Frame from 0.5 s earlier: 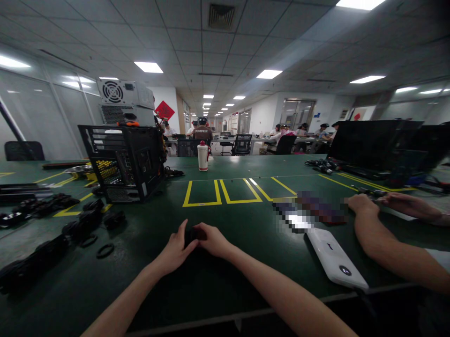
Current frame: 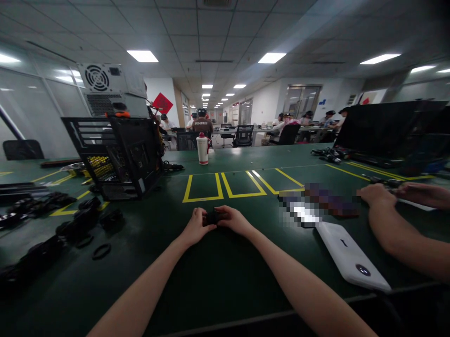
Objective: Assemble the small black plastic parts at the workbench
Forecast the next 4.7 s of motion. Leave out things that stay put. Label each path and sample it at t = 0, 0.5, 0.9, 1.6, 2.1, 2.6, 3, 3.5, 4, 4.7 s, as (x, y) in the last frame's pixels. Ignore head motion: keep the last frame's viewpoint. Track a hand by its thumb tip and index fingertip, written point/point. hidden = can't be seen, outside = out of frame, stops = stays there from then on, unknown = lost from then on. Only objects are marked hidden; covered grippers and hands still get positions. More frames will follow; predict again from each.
right hand: (219, 225)/(215, 209) (218, 216)/(215, 209) (218, 219)/(214, 208) (218, 220)/(215, 210) (217, 218)/(215, 209) (217, 222)/(214, 210) (219, 213)/(216, 207) (217, 216)/(214, 209) stops

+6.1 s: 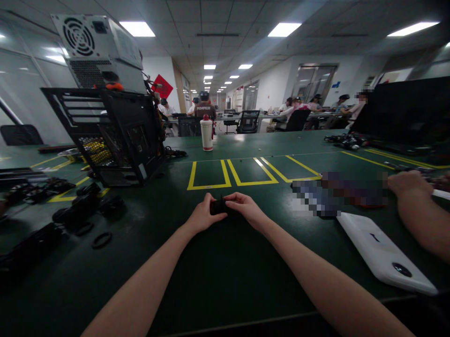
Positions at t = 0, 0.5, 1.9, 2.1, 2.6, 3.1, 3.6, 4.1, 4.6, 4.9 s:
right hand: (228, 204)/(225, 199) (227, 210)/(224, 199) (227, 212)/(224, 198) (227, 208)/(225, 200) (227, 213)/(224, 198) (227, 209)/(224, 198) (228, 208)/(226, 199) (227, 211)/(223, 198) (229, 216)/(224, 198) (229, 216)/(225, 197)

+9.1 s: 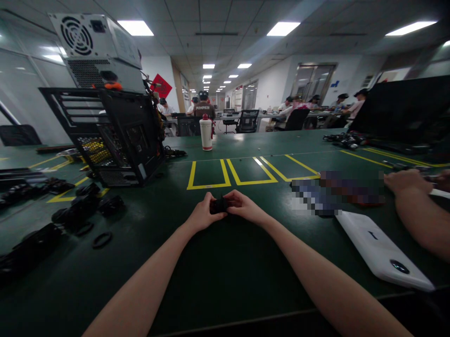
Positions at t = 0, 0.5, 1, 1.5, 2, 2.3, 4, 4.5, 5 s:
black cylindrical plastic part: (218, 206) (218, 206) (218, 206) (219, 206) (219, 207) (219, 206) hidden (238, 205) (238, 206)

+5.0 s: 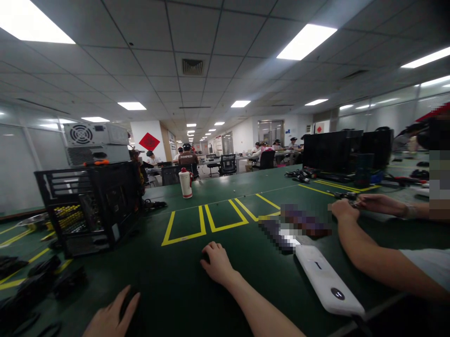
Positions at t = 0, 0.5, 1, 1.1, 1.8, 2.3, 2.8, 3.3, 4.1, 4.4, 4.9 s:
black cylindrical plastic part: (205, 256) (189, 257) (184, 262) stops
left hand: (133, 315)/(137, 290) (191, 253)/(185, 252) (186, 268)/(184, 250) (187, 268)/(183, 249) (187, 269)/(183, 258) (182, 265)/(184, 256) (182, 265)/(184, 258) (188, 271)/(184, 258) stops
right hand: (204, 262)/(202, 252) (190, 272)/(191, 255) (189, 270)/(189, 252) (188, 271)/(189, 252) (189, 262)/(189, 254) (190, 265)/(190, 252) (189, 262)/(189, 252) (188, 263)/(188, 252) (191, 267)/(191, 253) (189, 262)/(191, 250) (190, 260)/(190, 252)

